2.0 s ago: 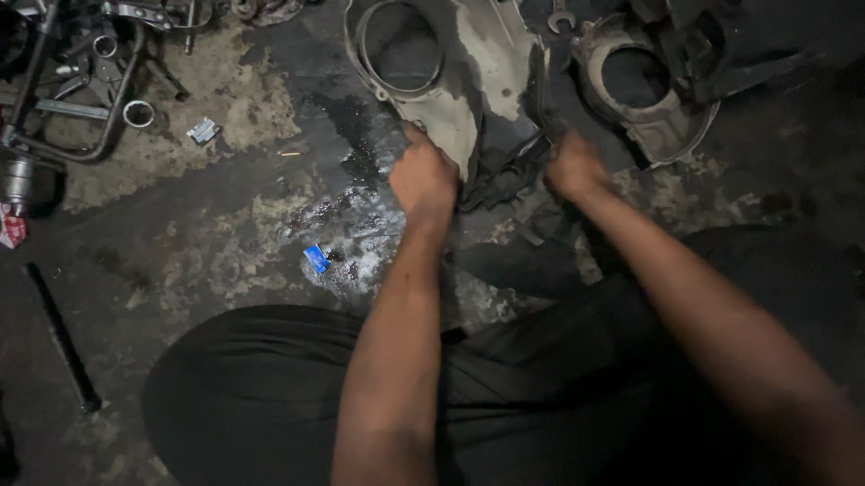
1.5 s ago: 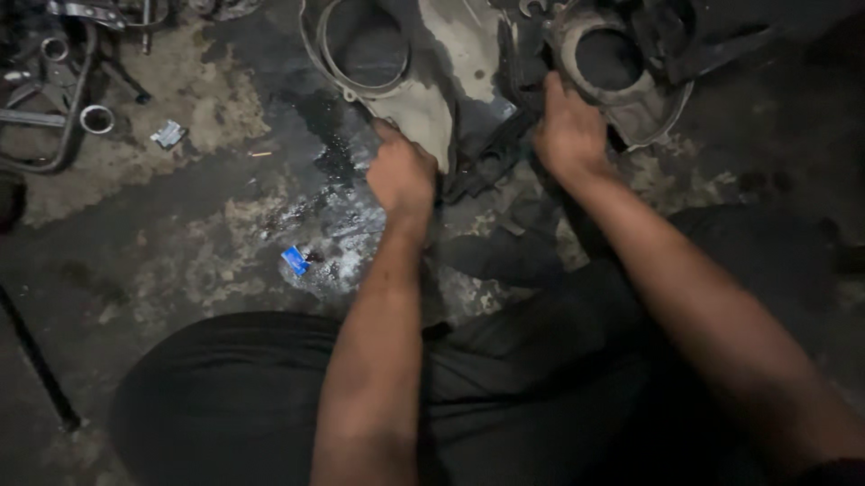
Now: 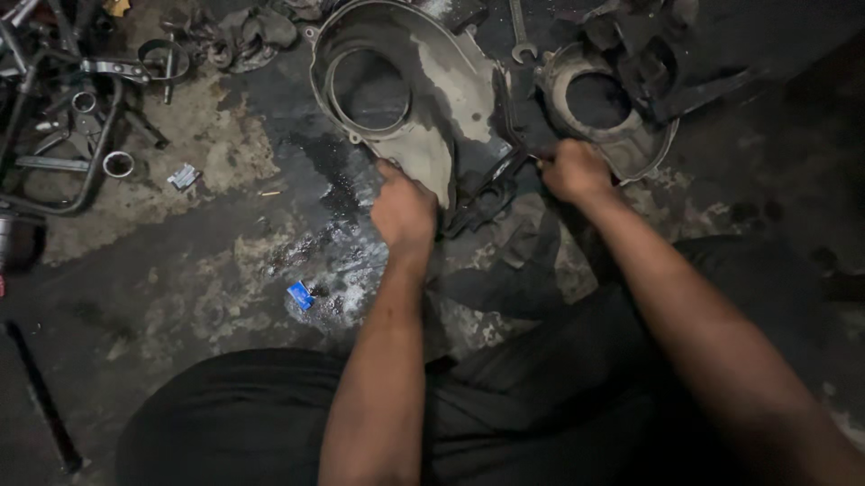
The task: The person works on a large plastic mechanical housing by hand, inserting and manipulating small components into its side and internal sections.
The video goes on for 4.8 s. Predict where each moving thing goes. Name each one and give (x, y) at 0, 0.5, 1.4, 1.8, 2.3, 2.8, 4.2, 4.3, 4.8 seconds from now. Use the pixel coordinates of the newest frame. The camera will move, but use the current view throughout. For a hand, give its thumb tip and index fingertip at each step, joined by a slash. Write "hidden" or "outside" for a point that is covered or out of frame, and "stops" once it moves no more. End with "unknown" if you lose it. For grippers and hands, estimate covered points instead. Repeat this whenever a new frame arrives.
black-handled screwdriver: (538, 155) (530, 161) (470, 283) (470, 283) (472, 282) (515, 166) (545, 155) (535, 165) (554, 151)
right hand: (540, 161)/(549, 157) (534, 165)/(541, 160) (541, 147)/(545, 144) (561, 97)/(532, 93) (493, 266)/(486, 251) (529, 210)/(516, 167) (539, 161)/(541, 156) (537, 165)/(538, 158) (558, 149)/(558, 150)

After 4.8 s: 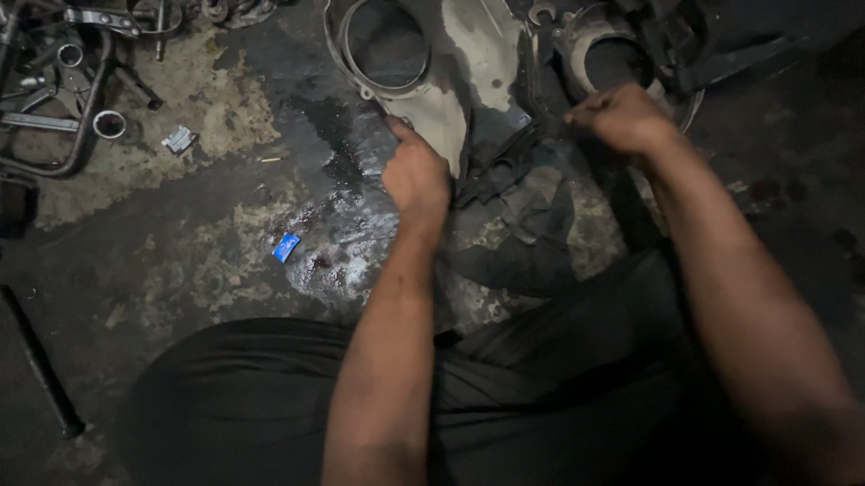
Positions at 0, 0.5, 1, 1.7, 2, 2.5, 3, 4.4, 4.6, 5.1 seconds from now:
large grey plastic housing: (432, 73) (433, 76) (434, 76) (412, 68) (411, 70) (413, 73) (413, 70) (432, 72) (428, 68) (424, 68)
black-handled screwdriver: (568, 117) (566, 118) (555, 122) (571, 103) (551, 122) (540, 119) (541, 114) (509, 152) (501, 152) (502, 149)
left hand: (425, 153)/(384, 117) (423, 153)/(385, 117) (421, 149)/(384, 115) (408, 148)/(366, 118) (409, 144)/(369, 118) (410, 145)/(369, 117) (411, 148)/(369, 115) (427, 150)/(383, 109) (428, 150)/(380, 108) (423, 145)/(376, 104)
right hand: (573, 115)/(572, 116) (572, 117)/(571, 116) (561, 124)/(564, 116) (565, 117)/(561, 91) (543, 137)/(546, 111) (538, 132)/(532, 112) (543, 127)/(539, 111) (509, 149)/(506, 133) (509, 157)/(501, 140) (505, 156)/(504, 145)

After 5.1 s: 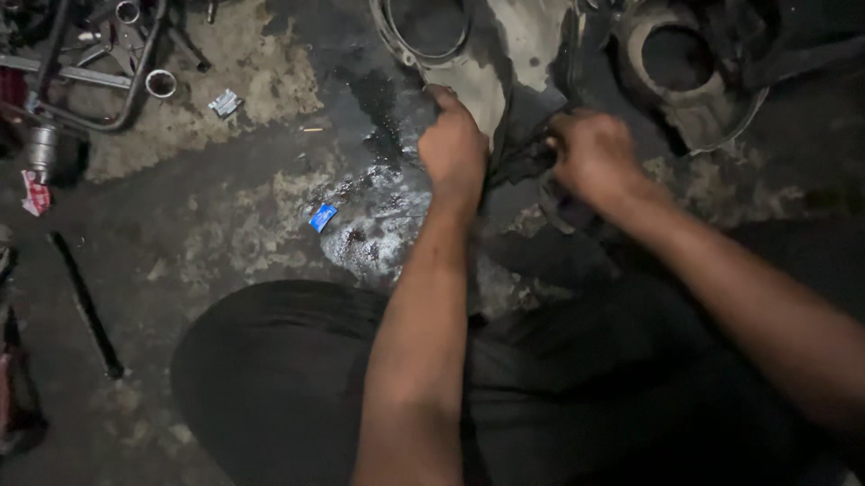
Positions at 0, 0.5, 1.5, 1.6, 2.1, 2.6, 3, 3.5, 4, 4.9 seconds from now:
large grey plastic housing: (476, 51) (482, 45) (481, 50) (482, 50) (482, 53) (483, 55) (484, 58) (484, 56) (528, 47) (482, 38)
black-handled screwdriver: (547, 138) (552, 134) (572, 124) (565, 135) (544, 145) (544, 140) (544, 141) (546, 140) (544, 146) (529, 149)
left hand: (467, 130)/(424, 85) (461, 128)/(426, 89) (459, 124)/(429, 93) (459, 125)/(428, 92) (460, 129)/(424, 92) (463, 130)/(426, 92) (464, 130)/(426, 92) (461, 128)/(426, 92) (494, 61)/(480, 36) (466, 109)/(458, 103)
right hand: (551, 146)/(550, 134) (534, 149)/(554, 133) (547, 128)/(557, 137) (541, 131)/(552, 138) (529, 147)/(542, 133) (527, 145)/(541, 134) (523, 147)/(535, 132) (535, 137)/(548, 134) (530, 151)/(545, 131) (510, 145)/(525, 141)

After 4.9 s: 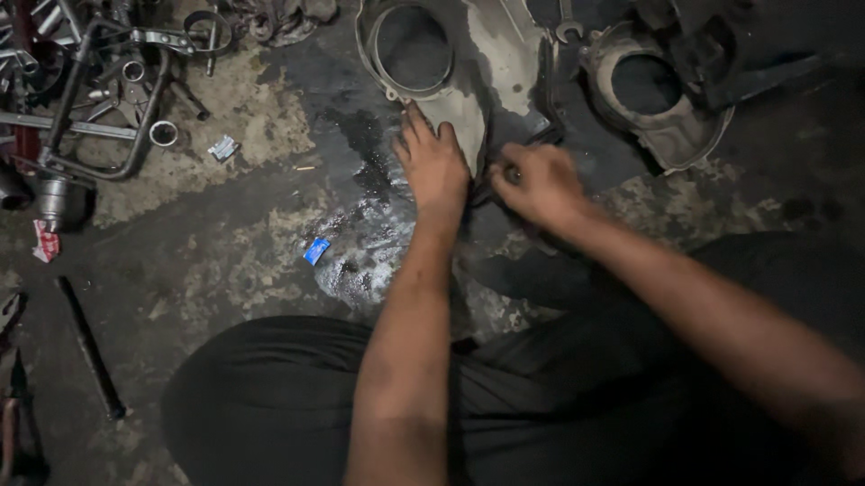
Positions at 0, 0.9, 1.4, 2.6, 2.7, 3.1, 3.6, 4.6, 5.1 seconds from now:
large grey plastic housing: (459, 74) (458, 76) (457, 83) (421, 79) stops
black-handled screwdriver: (508, 174) (554, 136) (518, 179) (526, 181) (512, 179) (515, 174) (492, 165) (521, 168) (511, 165)
left hand: (449, 140)/(442, 134) (449, 146)/(442, 119) (448, 148)/(441, 121) (457, 149)/(428, 114) (458, 148)/(430, 115) (456, 146)/(434, 122) (458, 146)/(439, 127) stops
right hand: (490, 172)/(504, 167) (536, 136)/(546, 137) (509, 180)/(512, 162) (509, 174)/(524, 175) (501, 180)/(520, 179) (507, 178)/(523, 180) (495, 175)/(508, 168) (514, 171)/(522, 152) (505, 175)/(520, 153)

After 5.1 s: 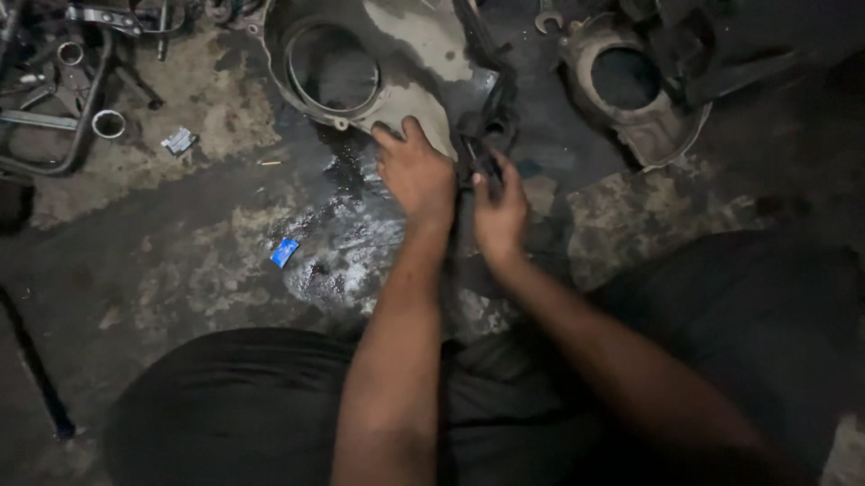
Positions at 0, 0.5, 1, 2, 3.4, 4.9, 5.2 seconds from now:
black-handled screwdriver: (485, 165) (509, 145) (524, 131) (498, 157) (490, 153) (517, 114) (505, 123)
right hand: (479, 175)/(494, 152) (499, 153)/(512, 137) (507, 146)/(529, 127) (489, 164)/(510, 154) (488, 163)/(502, 151) (498, 122)/(507, 114) (488, 133)/(498, 118)

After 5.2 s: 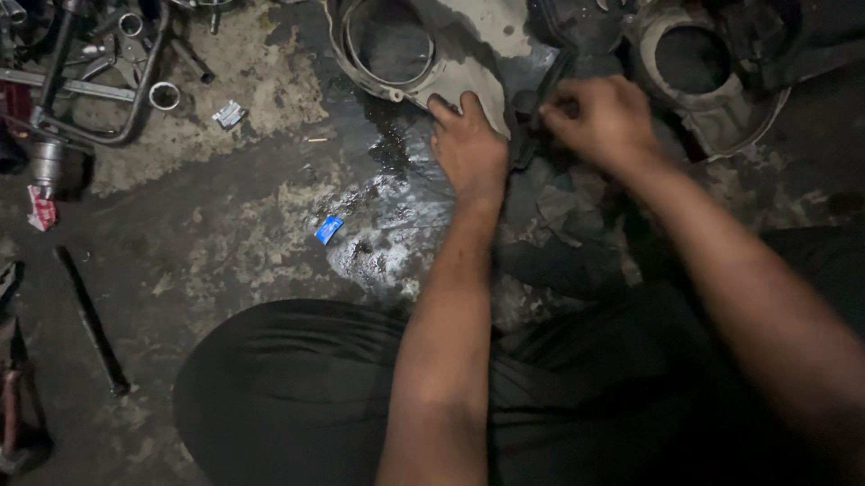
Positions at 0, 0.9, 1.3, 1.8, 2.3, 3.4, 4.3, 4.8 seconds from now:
large grey plastic housing: (447, 49) (448, 47) (449, 40) (444, 44) (455, 41) (455, 33) (454, 33) (448, 36)
black-handled screwdriver: (560, 107) (567, 89) (597, 83) (621, 66) (602, 76) (619, 75) (624, 48) (570, 73)
left hand: (484, 120)/(469, 102) (482, 122)/(467, 104) (482, 125)/(466, 105) (519, 103)/(502, 66) (567, 68)/(560, 40) (571, 105)/(575, 88) (576, 83)/(555, 59) (513, 55)/(497, 63)
right hand: (542, 116)/(552, 101) (554, 97)/(567, 92) (624, 56)/(615, 66) (658, 36)/(635, 55) (586, 72)/(581, 78) (651, 30)/(648, 39) (626, 48)/(620, 41) (579, 98)/(580, 72)

